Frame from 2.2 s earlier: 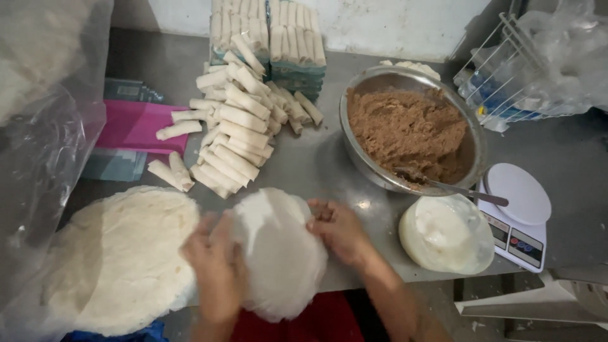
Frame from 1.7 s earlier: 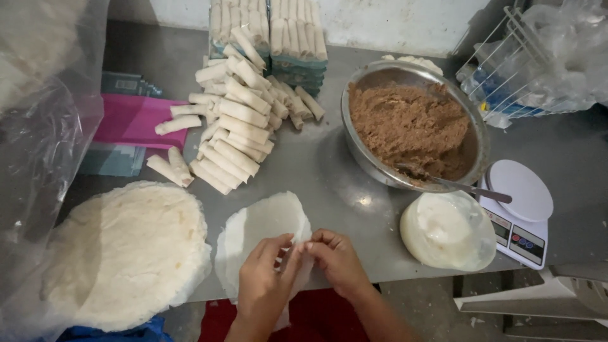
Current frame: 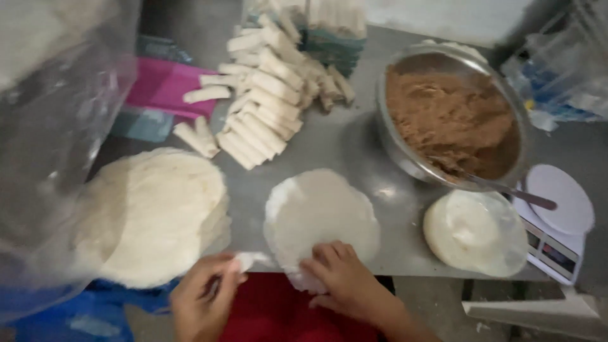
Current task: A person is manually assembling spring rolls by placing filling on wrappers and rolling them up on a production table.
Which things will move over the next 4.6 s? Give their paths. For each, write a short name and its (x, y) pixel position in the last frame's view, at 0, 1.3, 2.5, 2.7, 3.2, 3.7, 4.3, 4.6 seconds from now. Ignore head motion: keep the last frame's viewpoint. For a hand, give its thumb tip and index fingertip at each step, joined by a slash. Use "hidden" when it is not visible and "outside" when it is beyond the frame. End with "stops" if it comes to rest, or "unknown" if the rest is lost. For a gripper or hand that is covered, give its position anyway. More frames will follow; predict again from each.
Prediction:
spring roll wrapper: (321, 228) (316, 226) (329, 228) (328, 239) (310, 274) (307, 276) (347, 232) (333, 257)
spring roll wrapper: hidden hidden hidden hidden (305, 226) (298, 231) (149, 214) hidden
left hand: (232, 266)/(237, 268) (254, 305)/(261, 301) (274, 270)/(277, 250) (289, 277)/(302, 262) (279, 270)/(286, 232) (275, 261)/(287, 230) (151, 210)/(106, 195) (308, 229)/(305, 184)
right hand: (306, 298)/(304, 264) (310, 277)/(308, 278) (328, 249)/(326, 244) (304, 273)/(310, 252) (318, 257)/(312, 253) (305, 241)/(314, 232) (373, 202)/(366, 204) (358, 206)/(356, 217)

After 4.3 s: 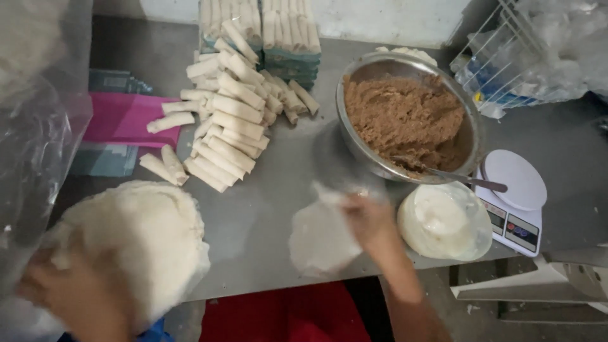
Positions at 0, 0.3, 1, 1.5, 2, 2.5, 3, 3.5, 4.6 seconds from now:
metal fork: (452, 177) (452, 177) (412, 120) (419, 149) (430, 168) (355, 251) (370, 250) (356, 242) (448, 177)
spring roll wrapper: (325, 236) (313, 262) (299, 236) (299, 236) (299, 236) (297, 231) (297, 237) (299, 236) (297, 223)
left hand: (121, 245)/(70, 236) (282, 239)/(275, 196) (304, 292)/(313, 277) (303, 288)/(310, 276) (299, 294)/(307, 282) (300, 276)/(299, 270) (300, 295)/(297, 288) (304, 292)/(303, 290) (290, 236)/(299, 233)
right hand: (342, 204)/(338, 206) (328, 210)/(328, 221) (435, 138)/(433, 136) (442, 163)/(432, 152) (443, 175)/(437, 172) (383, 255)/(361, 254) (390, 253)/(363, 251) (382, 247)/(358, 245) (361, 209)/(366, 214)

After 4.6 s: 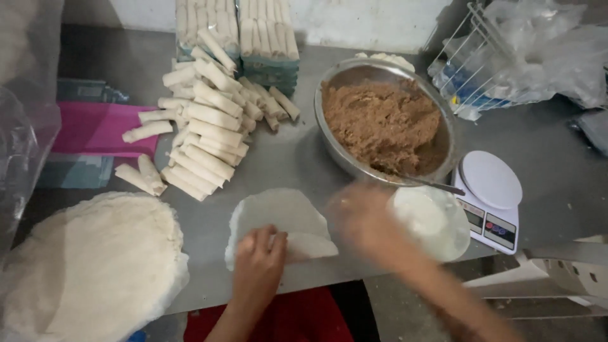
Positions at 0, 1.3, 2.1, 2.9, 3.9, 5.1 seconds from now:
spring roll wrapper: (281, 231) (290, 233) (284, 229) (287, 257) stops
left hand: (274, 244)/(282, 241) (274, 269)/(284, 249) (280, 249)/(285, 243) (273, 271)/(282, 261) (280, 287)/(282, 270) (278, 284)/(274, 286)
right hand: (343, 214)/(348, 220) (333, 258)/(319, 241) (298, 250)/(297, 242) (304, 266)/(300, 262) (392, 224)/(420, 192) (306, 281)/(299, 240)

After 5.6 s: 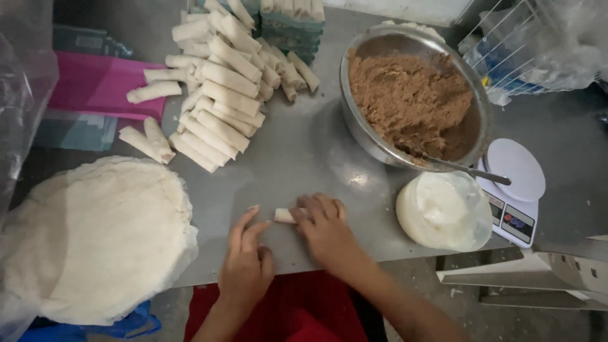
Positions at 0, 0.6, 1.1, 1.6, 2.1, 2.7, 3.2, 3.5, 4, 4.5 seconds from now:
metal fork: (461, 168) (461, 168) (461, 168) (461, 168) (461, 168) (446, 164) (422, 125) (401, 176) (347, 240) (344, 237)
spring roll wrapper: (295, 216) (285, 219) (275, 221) (174, 131) stops
spring roll wrapper: hidden hidden hidden hidden (251, 226) (300, 218) stops
left hand: (257, 249)/(268, 228) (243, 248)/(258, 226) (270, 249)/(279, 234) (173, 156)/(161, 149) (222, 238)/(231, 233) (302, 276)/(310, 247) (305, 279)/(311, 262) (299, 277)/(305, 267) (297, 258)/(283, 236) (271, 239)/(278, 210)
right hand: (300, 227)/(293, 212) (264, 198)/(261, 170) (274, 222)/(255, 204) (291, 224)/(285, 212) (273, 249)/(278, 189) (441, 173)/(439, 164) (433, 134)/(423, 128) (420, 183)/(404, 184) (384, 251)/(362, 244) (370, 241)/(347, 237)

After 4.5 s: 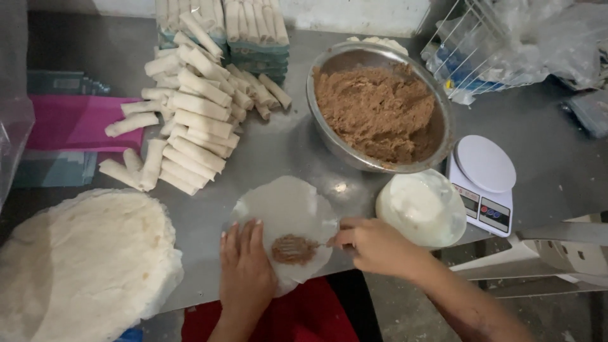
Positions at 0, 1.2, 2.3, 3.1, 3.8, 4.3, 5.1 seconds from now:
metal fork: (325, 245) (424, 160) stops
spring roll wrapper: (283, 233) (277, 218) (291, 218) (284, 214) (292, 249) (294, 241) (289, 247)
left hand: (256, 255)/(260, 225) (280, 252)/(288, 236) (272, 254)/(283, 234) (275, 227)/(280, 229) (275, 262)/(286, 253) (277, 252)/(285, 240) (285, 274)/(280, 271)
right hand: (352, 246)/(330, 245) (302, 252)/(299, 242) (326, 245)/(311, 234) (295, 226)/(298, 227) (311, 253)/(309, 254) (307, 238)/(306, 236) (296, 277)/(283, 234)

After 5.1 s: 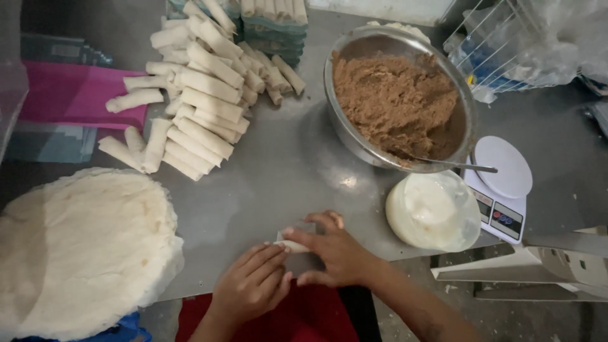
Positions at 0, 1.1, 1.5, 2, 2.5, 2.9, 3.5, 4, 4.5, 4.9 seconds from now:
stack of round wrappers: (89, 253) (89, 253) (89, 253) (73, 259) (175, 279) (270, 249) (258, 249) (85, 257) (91, 239) (91, 239)
spring roll wrapper: (295, 244) (174, 164) (150, 148) stops
spring roll wrapper: hidden hidden hidden hidden hidden (241, 318) (317, 266) (315, 246) (293, 204) (264, 215)
left hand: (291, 273)/(285, 269) (177, 177)/(167, 178) (164, 225)/(138, 219) (165, 303)/(150, 252) (98, 318)/(117, 285) (171, 255)/(198, 236) (207, 256)/(198, 229) (137, 190)/(88, 157) (245, 227)/(275, 212) (272, 243)/(283, 233)
right hand: (301, 276)/(289, 230) (305, 244)/(313, 200) (306, 239)/(308, 211) (280, 250)/(278, 235) (250, 268)/(264, 199) (289, 260)/(299, 223) (352, 244)/(339, 245) (323, 237)/(323, 225) (352, 210)/(345, 212) (387, 204)/(384, 183)

